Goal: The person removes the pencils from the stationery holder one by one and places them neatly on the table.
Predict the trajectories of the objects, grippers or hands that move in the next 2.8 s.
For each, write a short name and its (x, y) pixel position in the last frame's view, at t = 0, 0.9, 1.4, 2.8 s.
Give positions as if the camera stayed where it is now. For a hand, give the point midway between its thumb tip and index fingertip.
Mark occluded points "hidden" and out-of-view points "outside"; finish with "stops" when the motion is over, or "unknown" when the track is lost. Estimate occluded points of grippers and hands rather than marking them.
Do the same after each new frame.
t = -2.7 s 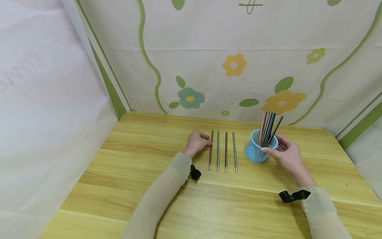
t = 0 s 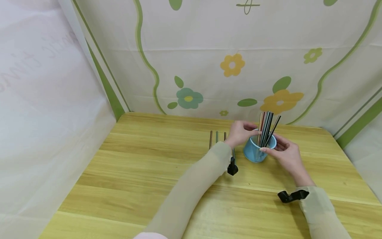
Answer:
yellow pencil: (260, 127) (259, 128) (259, 127) (254, 119)
left hand: (262, 130) (262, 129) (262, 125) (256, 111)

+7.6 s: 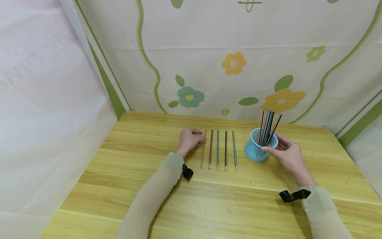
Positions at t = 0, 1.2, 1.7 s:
left hand: (205, 136) (246, 121) (259, 117)

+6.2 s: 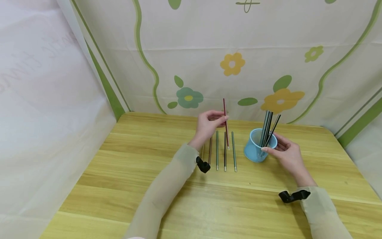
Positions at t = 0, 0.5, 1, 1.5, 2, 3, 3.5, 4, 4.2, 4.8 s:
red striped pencil: (226, 124) (218, 132) (206, 136) (197, 142) (194, 146) (194, 148) (194, 149) (194, 149) (197, 146) (197, 146)
left hand: (228, 115) (220, 123) (208, 127) (200, 133) (198, 138) (198, 140) (198, 141) (198, 140) (198, 137) (220, 128)

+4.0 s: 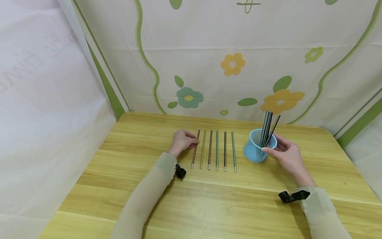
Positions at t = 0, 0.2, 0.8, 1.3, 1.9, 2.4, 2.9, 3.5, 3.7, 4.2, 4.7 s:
teal pencil: (263, 129) (263, 129) (263, 129) (263, 129) (263, 129) (263, 129) (264, 129) (261, 128) (261, 127) (258, 122) (247, 110)
left hand: (197, 140) (198, 137) (220, 128) (245, 129) (263, 124) (267, 127) (268, 129) (265, 127) (264, 125) (262, 117) (249, 104)

